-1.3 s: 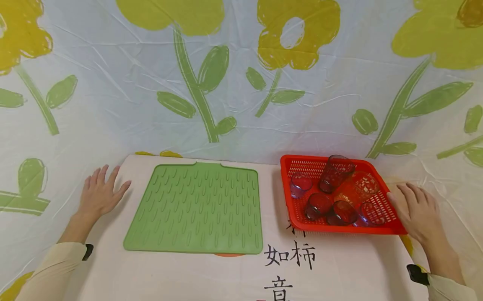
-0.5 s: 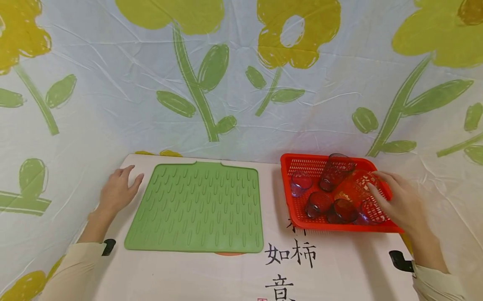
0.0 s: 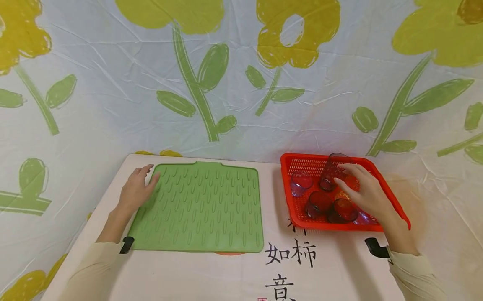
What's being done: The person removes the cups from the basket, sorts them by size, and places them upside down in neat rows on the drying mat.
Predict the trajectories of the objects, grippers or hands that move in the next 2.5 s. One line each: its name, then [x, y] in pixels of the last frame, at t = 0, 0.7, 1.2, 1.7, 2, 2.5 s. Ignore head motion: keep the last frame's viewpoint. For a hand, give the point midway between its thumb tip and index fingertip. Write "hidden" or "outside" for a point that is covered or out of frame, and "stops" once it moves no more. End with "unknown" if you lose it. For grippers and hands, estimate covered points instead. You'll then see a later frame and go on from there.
small blue glass cup: [300, 184] [300, 184] [300, 184] [299, 181] [301, 176] [295, 170]
left hand: [154, 170] [177, 172] [189, 174] [195, 174] [195, 173] [208, 171]
right hand: [339, 176] [306, 175] [302, 182] [299, 182] [300, 177] [291, 169]

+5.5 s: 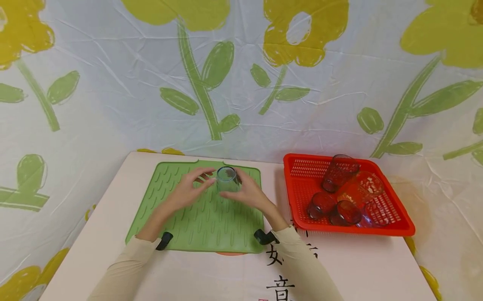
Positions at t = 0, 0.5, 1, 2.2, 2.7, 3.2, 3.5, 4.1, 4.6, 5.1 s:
small blue glass cup: [227, 181] [213, 172] [204, 167] [187, 167] [180, 169] stops
left hand: [215, 177] [186, 178] [161, 182] [149, 191] stops
right hand: [223, 181] [210, 172] [201, 167] [184, 165] [176, 168] [175, 169] [175, 169] [179, 172] [190, 175] [199, 176]

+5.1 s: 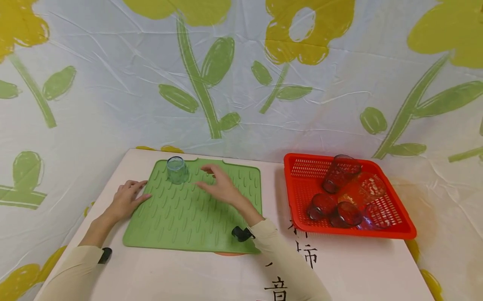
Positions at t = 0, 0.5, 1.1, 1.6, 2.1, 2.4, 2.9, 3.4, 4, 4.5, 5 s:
small smoky gray glass cup: [321, 207] [321, 207] [321, 207] [321, 207] [321, 207] [321, 207] [320, 206] [320, 206] [321, 201] [326, 190] [319, 184]
right hand: [198, 176] [218, 176] [258, 176] [291, 180] [309, 189] [314, 196] [317, 204] [322, 208] [321, 201] [322, 189] [314, 183]

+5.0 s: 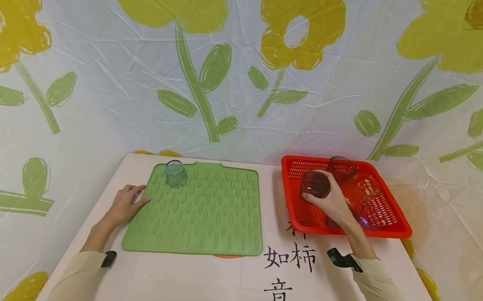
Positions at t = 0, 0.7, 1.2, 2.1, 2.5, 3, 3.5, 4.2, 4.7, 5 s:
small smoky gray glass cup: [315, 185] [291, 180] [273, 180] [243, 180] [233, 182] [228, 183] [226, 184] [225, 188] stops
left hand: [146, 192] [153, 187] [170, 187] [209, 184] [222, 187] [226, 188] [226, 187] [219, 186] [224, 187] [227, 190]
right hand: [311, 184] [288, 178] [268, 179] [238, 179] [229, 180] [223, 180] [226, 178] [227, 189] [222, 193] [219, 194]

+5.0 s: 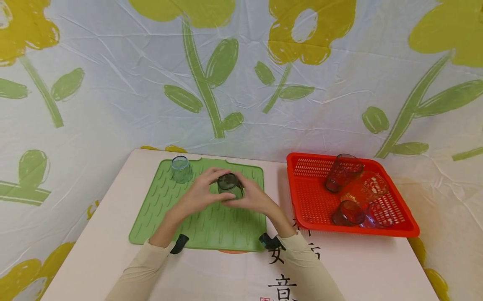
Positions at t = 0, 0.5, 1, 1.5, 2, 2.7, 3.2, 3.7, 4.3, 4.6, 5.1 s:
small smoky gray glass cup: [230, 186] [227, 183] [221, 177] [215, 170] [210, 167] [206, 169] stops
left hand: [233, 185] [224, 181] [201, 184] [182, 184] [166, 186] [157, 189] [158, 193] stops
right hand: [224, 189] [220, 185] [216, 176] [210, 169] [206, 166] [202, 168] [202, 169] [202, 170] [202, 169] [204, 170] [214, 169]

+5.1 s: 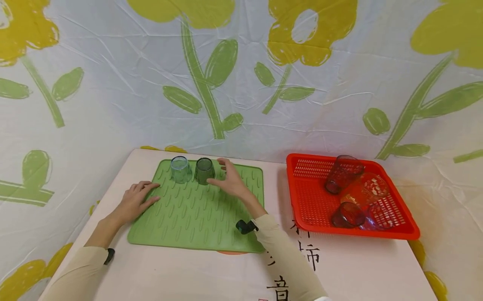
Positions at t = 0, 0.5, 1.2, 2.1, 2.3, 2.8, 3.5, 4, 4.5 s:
small smoky gray glass cup: [348, 215] [348, 215] [348, 215] [348, 215] [348, 215] [348, 215] [343, 214] [339, 209] [341, 197]
right hand: [213, 169] [227, 168] [258, 177] [321, 188] [330, 194] [342, 208] [339, 214] [338, 209] [336, 195]

